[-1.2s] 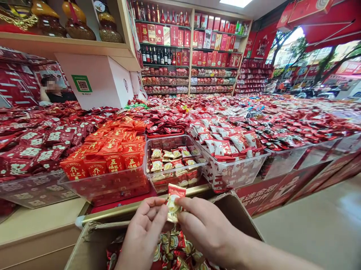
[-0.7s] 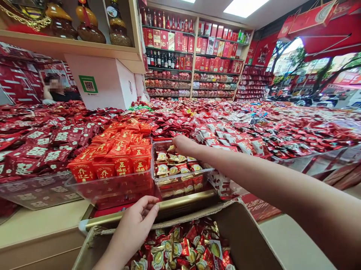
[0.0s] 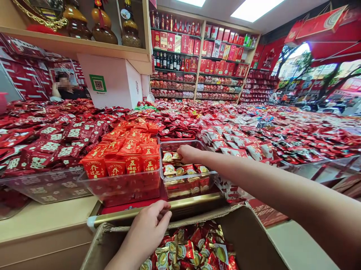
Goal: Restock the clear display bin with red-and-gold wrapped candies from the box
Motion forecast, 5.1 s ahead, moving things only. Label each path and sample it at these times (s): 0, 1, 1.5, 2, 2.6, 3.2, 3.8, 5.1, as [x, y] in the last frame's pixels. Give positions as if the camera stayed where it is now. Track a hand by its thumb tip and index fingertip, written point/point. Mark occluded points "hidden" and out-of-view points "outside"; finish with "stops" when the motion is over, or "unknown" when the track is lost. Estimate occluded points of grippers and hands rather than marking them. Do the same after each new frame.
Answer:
red-and-gold wrapped candy: hidden hidden hidden hidden [194, 209] [198, 214] [198, 221] hidden
left hand: [170, 210]/[174, 209] [170, 208]/[174, 208] [173, 210]/[176, 209] [176, 202]/[179, 203] [197, 213]/[192, 200] [201, 219]/[198, 197] [211, 228]/[212, 218] [175, 217]/[180, 211]
right hand: [184, 158]/[181, 157] [176, 162]/[174, 164] unknown

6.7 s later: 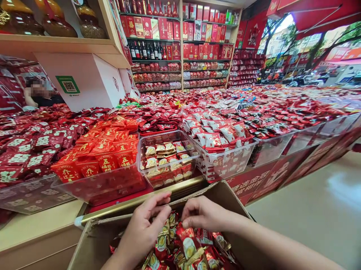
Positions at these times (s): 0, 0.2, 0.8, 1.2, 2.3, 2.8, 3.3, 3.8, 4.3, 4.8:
red-and-gold wrapped candy: [188, 241] [181, 226] [180, 210] [177, 211] [187, 213] [186, 230] hidden hidden hidden hidden
white-and-red durian candy packet: [205, 236] [205, 236] [205, 236] [205, 236] [205, 236] [198, 231] [191, 226] [182, 220] [181, 218] [177, 212]
left hand: [167, 208]/[170, 194] [190, 225]/[183, 196] [182, 211]/[189, 201] [178, 209]/[179, 203] [171, 204]/[175, 204] [183, 218]/[185, 214] [167, 235]/[174, 222] [181, 215]/[187, 217] [178, 209]/[185, 219] [177, 208]/[175, 193]
right hand: [184, 227]/[183, 225] [181, 208]/[182, 210] [181, 195]/[185, 205] [183, 203]/[183, 203] [200, 215]/[193, 210] [195, 241]/[196, 234] [210, 229]/[210, 229] [186, 225]/[190, 227] [186, 217]/[190, 225] [189, 216]/[187, 207]

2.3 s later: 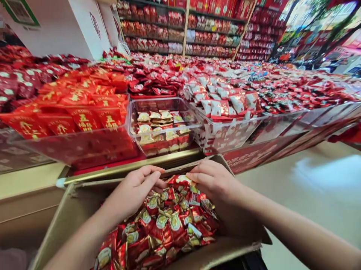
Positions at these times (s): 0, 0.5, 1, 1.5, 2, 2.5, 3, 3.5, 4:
red-and-gold wrapped candy: [180, 182] [177, 197] hidden hidden hidden hidden hidden hidden hidden
white-and-red durian candy packet: [194, 197] [189, 194] [182, 191] [174, 188] [173, 186] [170, 181] [178, 182] [173, 188] [171, 110]
left hand: [163, 173]/[167, 173] [174, 187]/[176, 183] [157, 200]/[164, 190] [173, 184]/[179, 186] [171, 178]/[177, 187] [170, 177]/[168, 162] [176, 179]/[174, 167] [173, 175]/[177, 181] [151, 163]/[162, 171]
right hand: [194, 184]/[187, 179] [186, 206]/[186, 200] [198, 196]/[197, 196] [178, 193]/[181, 194] [179, 186]/[181, 192] [183, 185]/[181, 176] [187, 164]/[191, 179] [184, 177]/[186, 181] [178, 115]/[178, 121]

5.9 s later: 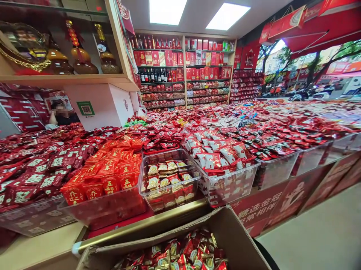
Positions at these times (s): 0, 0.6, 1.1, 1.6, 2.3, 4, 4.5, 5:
white-and-red durian candy packet: hidden [186, 264] [189, 250] [177, 235] [173, 237] hidden hidden [182, 161]

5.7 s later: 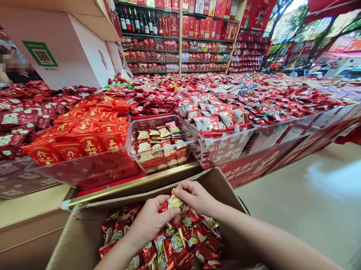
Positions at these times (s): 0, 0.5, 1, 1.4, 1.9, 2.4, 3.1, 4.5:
red-and-gold wrapped candy: [172, 202] [174, 192] [173, 198] [174, 166] [150, 144] [149, 149] hidden hidden
left hand: [181, 207]/[182, 206] [180, 202]/[178, 192] [171, 198]/[171, 205] [161, 193]/[164, 198] [156, 197]/[161, 197] [157, 198]/[162, 198] [156, 198]/[161, 198] [151, 224]/[156, 214]
right hand: [175, 191]/[179, 200] [181, 179]/[183, 188] [179, 186]/[184, 196] [174, 176]/[171, 169] [154, 151]/[157, 146] [158, 153]/[155, 151] [147, 160]/[148, 160] [183, 227]/[173, 218]

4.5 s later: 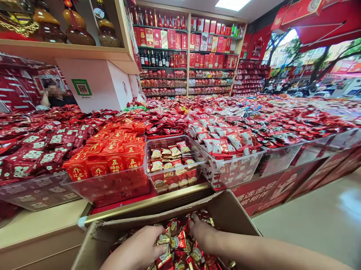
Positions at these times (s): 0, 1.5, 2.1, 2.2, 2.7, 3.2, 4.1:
red-and-gold wrapped candy: hidden [188, 215] [188, 216] [187, 217] [190, 214] [192, 164] hidden
left hand: [164, 250]/[168, 239] [192, 221]/[191, 217] [189, 217]/[187, 208] [192, 220]/[188, 210] [194, 223]/[182, 199] [178, 208]/[176, 209] [176, 213]/[175, 212]
right hand: [195, 259]/[184, 247] [196, 216]/[199, 216] [195, 210]/[204, 220] [195, 210]/[204, 220] [198, 204]/[199, 212] [199, 161]/[196, 164] [174, 168]/[170, 171]

